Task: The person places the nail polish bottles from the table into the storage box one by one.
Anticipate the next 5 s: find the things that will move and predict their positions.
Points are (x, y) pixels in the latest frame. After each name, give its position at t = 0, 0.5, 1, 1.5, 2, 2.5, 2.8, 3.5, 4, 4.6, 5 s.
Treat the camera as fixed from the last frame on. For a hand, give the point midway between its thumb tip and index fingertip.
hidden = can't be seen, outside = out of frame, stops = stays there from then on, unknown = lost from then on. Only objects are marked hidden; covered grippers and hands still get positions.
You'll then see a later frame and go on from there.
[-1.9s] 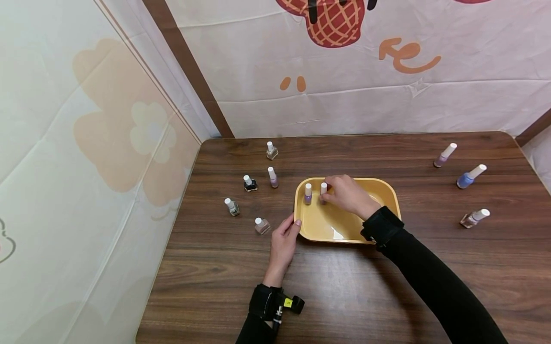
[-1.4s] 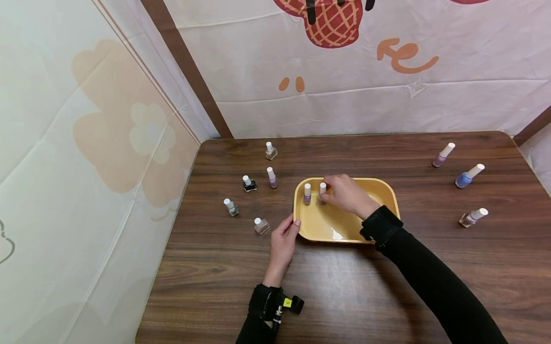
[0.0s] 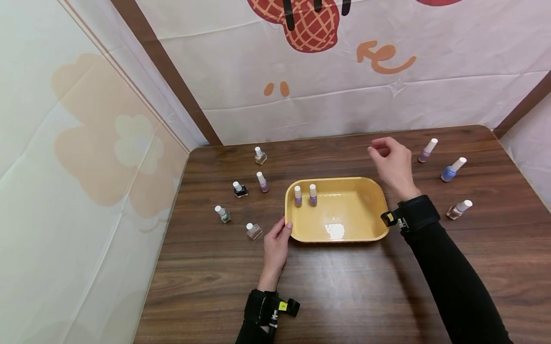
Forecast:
right hand: (359, 145) (393, 142) (414, 151) (419, 150) (416, 150) (415, 150) (413, 150) (409, 149) (409, 149) (408, 147) (406, 144)

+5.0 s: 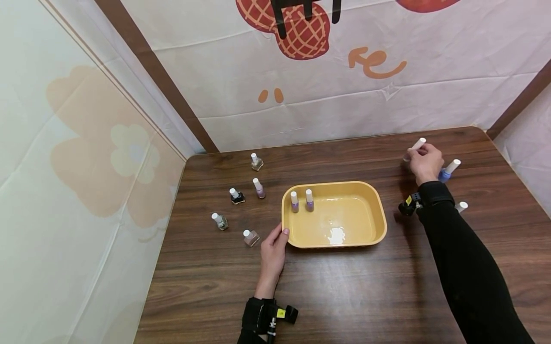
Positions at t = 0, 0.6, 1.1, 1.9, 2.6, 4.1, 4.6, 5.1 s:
mauve nail polish bottle with white cap: (414, 149) (407, 147) (401, 146) (389, 143) (375, 145) (346, 160) (340, 166) (337, 173)
right hand: (400, 147) (392, 144) (385, 144) (372, 143) (357, 147) (331, 163) (326, 170) (322, 176)

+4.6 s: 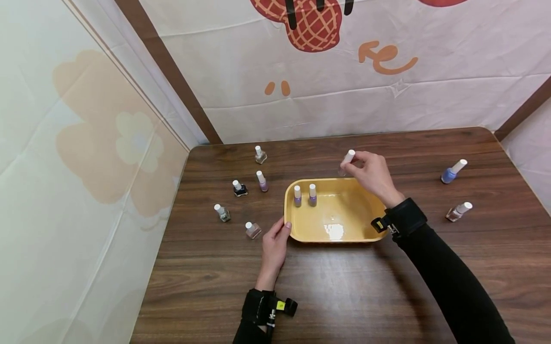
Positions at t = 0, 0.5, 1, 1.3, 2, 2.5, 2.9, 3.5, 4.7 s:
mauve nail polish bottle with white cap: (346, 162) (343, 169) (338, 174) (335, 178) (333, 186) (332, 188) (331, 190) (330, 192) (329, 194)
right hand: (332, 166) (328, 172) (324, 178) (321, 183) (318, 191) (318, 192) (318, 194) stops

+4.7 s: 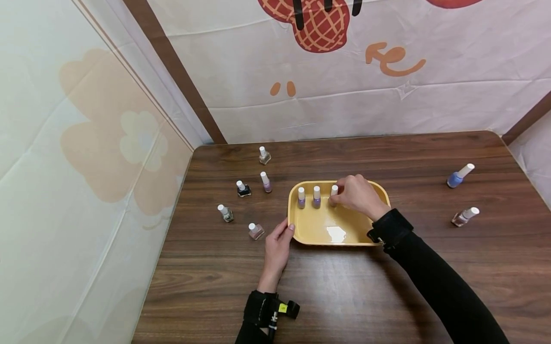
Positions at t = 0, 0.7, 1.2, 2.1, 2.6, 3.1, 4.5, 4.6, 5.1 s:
right hand: (322, 199) (323, 199) (322, 199) (323, 194) (335, 182) (365, 175) (470, 208) (466, 212) (458, 215)

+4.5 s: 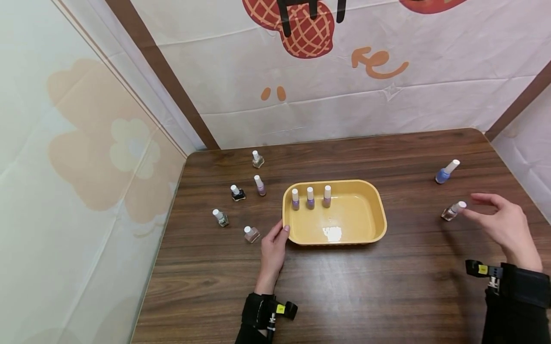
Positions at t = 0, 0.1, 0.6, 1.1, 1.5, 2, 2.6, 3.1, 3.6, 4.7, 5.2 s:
square pinkish-brown nail polish bottle with white cap: (453, 211) (453, 211) (453, 211) (453, 211) (453, 210) (453, 210) (450, 207) (450, 202) (440, 197) (401, 186) (385, 185)
right hand: (453, 201) (450, 204) (442, 207) (441, 209) (440, 209) (439, 210) (440, 205) (438, 200) (426, 194) (388, 183) (371, 182)

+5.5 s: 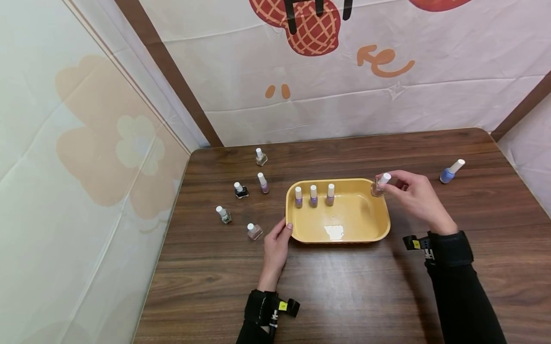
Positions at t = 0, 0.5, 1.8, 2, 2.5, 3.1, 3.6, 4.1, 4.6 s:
square pinkish-brown nail polish bottle with white cap: (381, 185) (370, 188) (356, 193) (354, 195) (349, 197) stops
right hand: (368, 183) (358, 186) (344, 192) (343, 194) (338, 195) stops

